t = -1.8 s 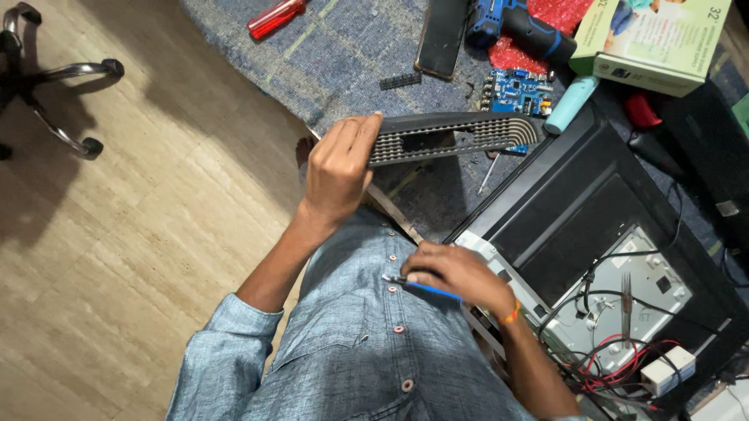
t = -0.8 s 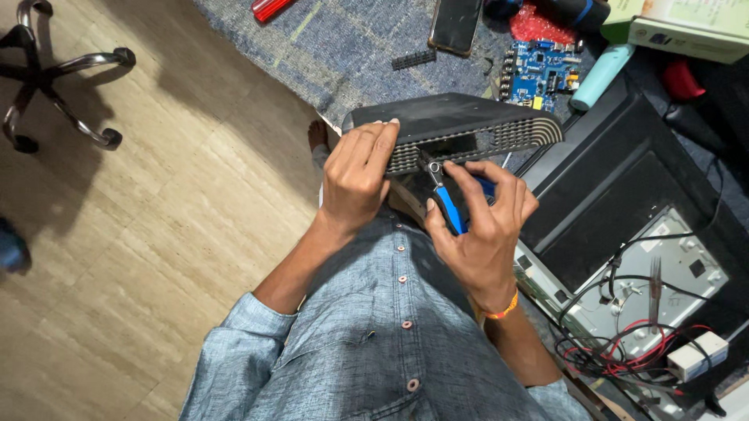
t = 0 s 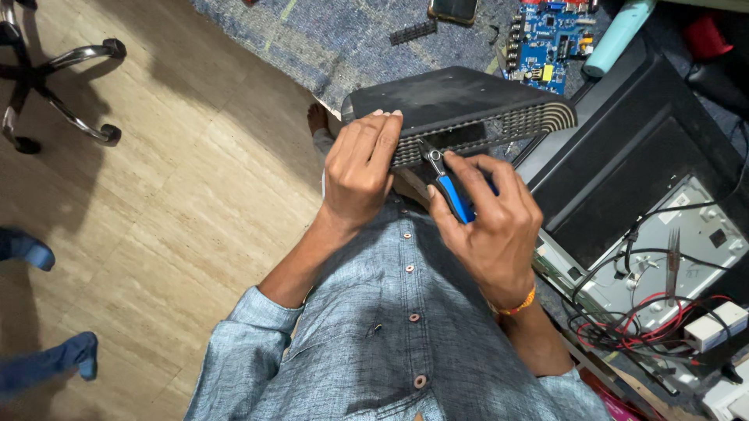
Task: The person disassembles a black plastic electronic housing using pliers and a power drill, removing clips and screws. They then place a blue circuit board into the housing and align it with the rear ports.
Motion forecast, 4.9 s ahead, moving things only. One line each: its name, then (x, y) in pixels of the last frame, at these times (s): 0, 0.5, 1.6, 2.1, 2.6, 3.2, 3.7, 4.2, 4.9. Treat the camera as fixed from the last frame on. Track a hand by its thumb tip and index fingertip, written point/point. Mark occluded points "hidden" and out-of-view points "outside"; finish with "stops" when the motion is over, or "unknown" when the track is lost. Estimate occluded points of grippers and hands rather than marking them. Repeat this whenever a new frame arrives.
black plastic electronics housing: (456, 115) (458, 112) (462, 114) (451, 109) (447, 108) stops
blue-handled cutting pliers: (448, 178) (472, 178) (494, 156) (479, 143) (490, 135) (475, 145) stops
left hand: (388, 146)/(395, 110) (382, 144)/(393, 109) (375, 137)/(389, 100) (379, 134)/(389, 99) (376, 133)/(388, 99) (376, 132)/(389, 100) (374, 129)/(386, 99) (378, 131)/(390, 101) (384, 125)/(392, 100)
right hand: (436, 188)/(451, 154) (458, 189)/(479, 152) (482, 176)/(497, 123) (479, 164)/(466, 115) (486, 156)/(481, 108) (477, 161)/(463, 115) (470, 164)/(462, 115) (475, 167)/(463, 116) (480, 166)/(475, 112)

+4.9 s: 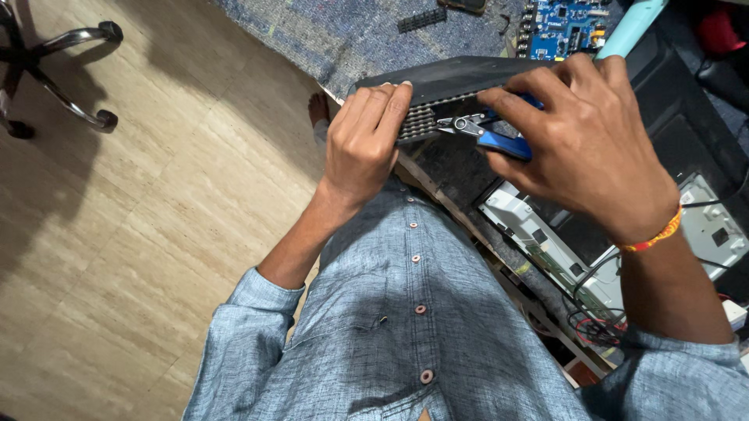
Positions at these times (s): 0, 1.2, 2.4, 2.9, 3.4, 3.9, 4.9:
black plastic electronics housing: (459, 87) (464, 89) (483, 97) (481, 97) (483, 96) (481, 96) (370, 73)
blue-handled cutting pliers: (487, 131) (492, 136) (560, 118) (558, 118) (560, 119) (575, 104) (476, 141)
left hand: (393, 108)/(403, 81) (404, 111)/(412, 83) (391, 115)/(408, 80) (395, 113)/(411, 81) (394, 115)/(414, 82) (392, 116)/(409, 78) (280, 91)/(280, 90)
right hand: (492, 152)/(490, 95) (499, 162)/(503, 107) (560, 145)/(575, 83) (565, 141)/(573, 89) (569, 142)/(578, 95) (565, 119)/(602, 80) (535, 93)/(565, 85)

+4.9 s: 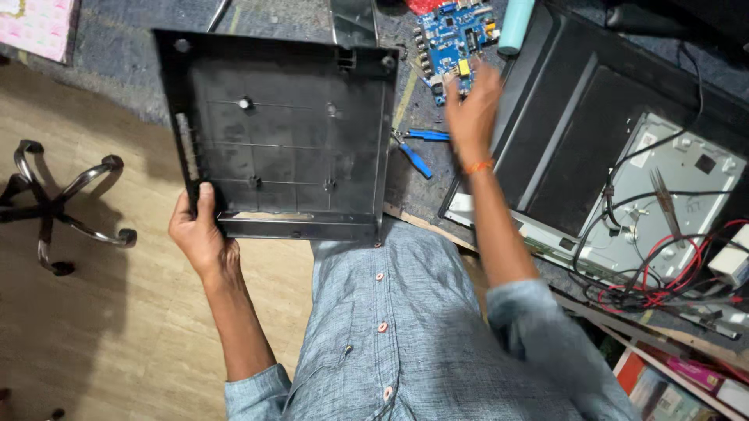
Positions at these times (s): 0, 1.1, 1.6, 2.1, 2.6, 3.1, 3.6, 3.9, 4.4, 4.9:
black plastic electronics housing: (281, 134) (317, 97) (326, 111) (317, 138) (318, 137) (314, 131) (299, 134) (294, 145) (329, 139) (354, 134)
blue-handled cutting pliers: (411, 145) (411, 145) (411, 145) (406, 148) (436, 172) (377, 159) (351, 155) (406, 123) (387, 188) (369, 192)
left hand: (204, 185)/(205, 184) (147, 151)/(211, 117) (179, 155)/(235, 166) (174, 164)/(230, 177) (176, 158)/(232, 176) (181, 161)/(232, 175) (185, 162)/(235, 169) (198, 189)/(245, 184) (281, 183)/(288, 172) (296, 173)/(289, 160)
right hand: (445, 84)/(470, 65) (427, 46)/(422, 64) (418, 95)/(427, 63) (404, 173)/(412, 136) (445, 185)/(416, 158) (379, 187)/(365, 151) (348, 183)/(332, 151) (387, 170)/(377, 120) (383, 204)/(377, 169) (380, 210)/(354, 175)

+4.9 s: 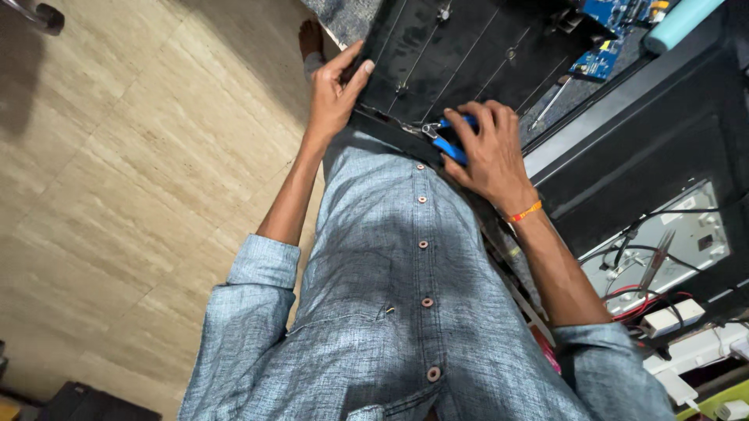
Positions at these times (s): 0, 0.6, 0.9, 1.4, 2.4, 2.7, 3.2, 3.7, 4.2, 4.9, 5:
black plastic electronics housing: (462, 58) (473, 68) (468, 69) stops
right hand: (447, 161)/(448, 111) (442, 157)/(442, 109) (436, 157)/(437, 109) (434, 153)/(441, 106) (428, 150)/(440, 108) (415, 148)/(439, 108) (418, 145)/(442, 124) (430, 133)/(442, 124) (436, 144)/(444, 110) (442, 146)/(447, 107) (442, 147)/(447, 106)

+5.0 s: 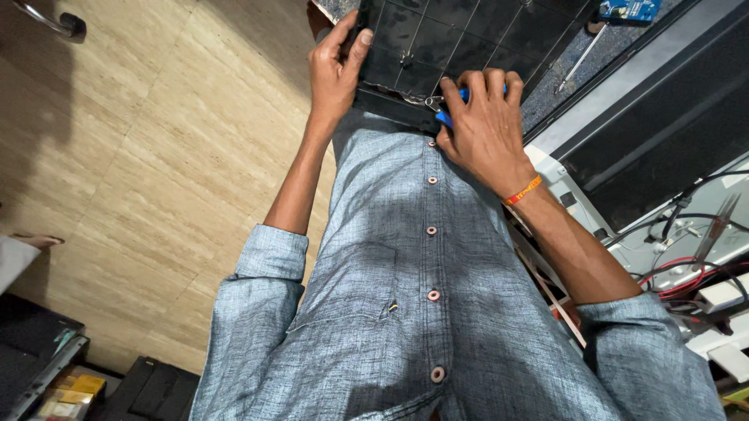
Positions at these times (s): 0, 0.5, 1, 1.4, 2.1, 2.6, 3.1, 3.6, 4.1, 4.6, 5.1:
blue-handled cutting pliers: (444, 108) (444, 108) (449, 110) (444, 109) (445, 108) (441, 113) (447, 109) (446, 113) (467, 101) (459, 110) (449, 106)
right hand: (443, 126)/(444, 80) (443, 124)/(447, 80) (448, 128)/(452, 82) (443, 127)/(447, 82) (431, 125)/(451, 85) (430, 127)/(456, 102) (436, 125)/(462, 96) (431, 123)/(459, 108) (457, 99)/(461, 99) (452, 129)/(460, 89) (448, 128)/(452, 83)

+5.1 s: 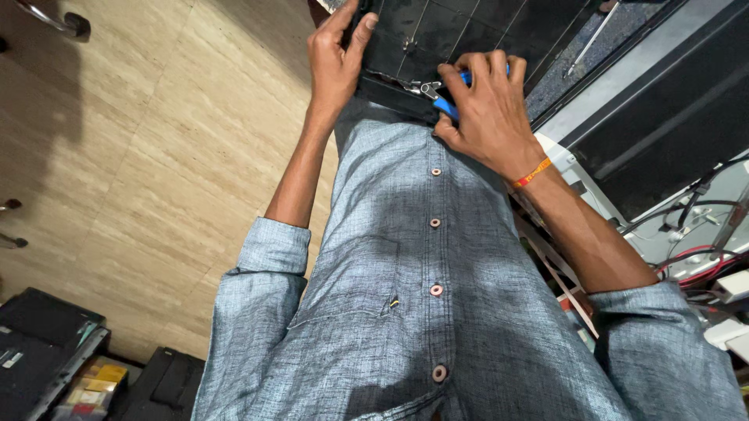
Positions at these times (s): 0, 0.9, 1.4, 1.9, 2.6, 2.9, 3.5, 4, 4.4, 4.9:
black plastic electronics housing: (468, 30) (465, 35) (462, 44) (466, 43) (478, 0) outside (424, 3) outside outside outside
blue-handled cutting pliers: (445, 94) (444, 96) (442, 101) (446, 104) (451, 99) (458, 93) (496, 121) outside outside (499, 127)
left hand: (373, 19)/outside (374, 21)/(366, 6) (375, 21)/(370, 13) (378, 30)/(366, 5) (387, 6)/outside outside outside outside outside outside
right hand: (444, 117)/(447, 70) (440, 117)/(448, 72) (426, 116)/(457, 91) (428, 129)/(444, 78) (435, 123)/(451, 70) (455, 110)/(454, 58) (482, 134)/(483, 90) (579, 43)/outside outside (489, 155)/(499, 89)

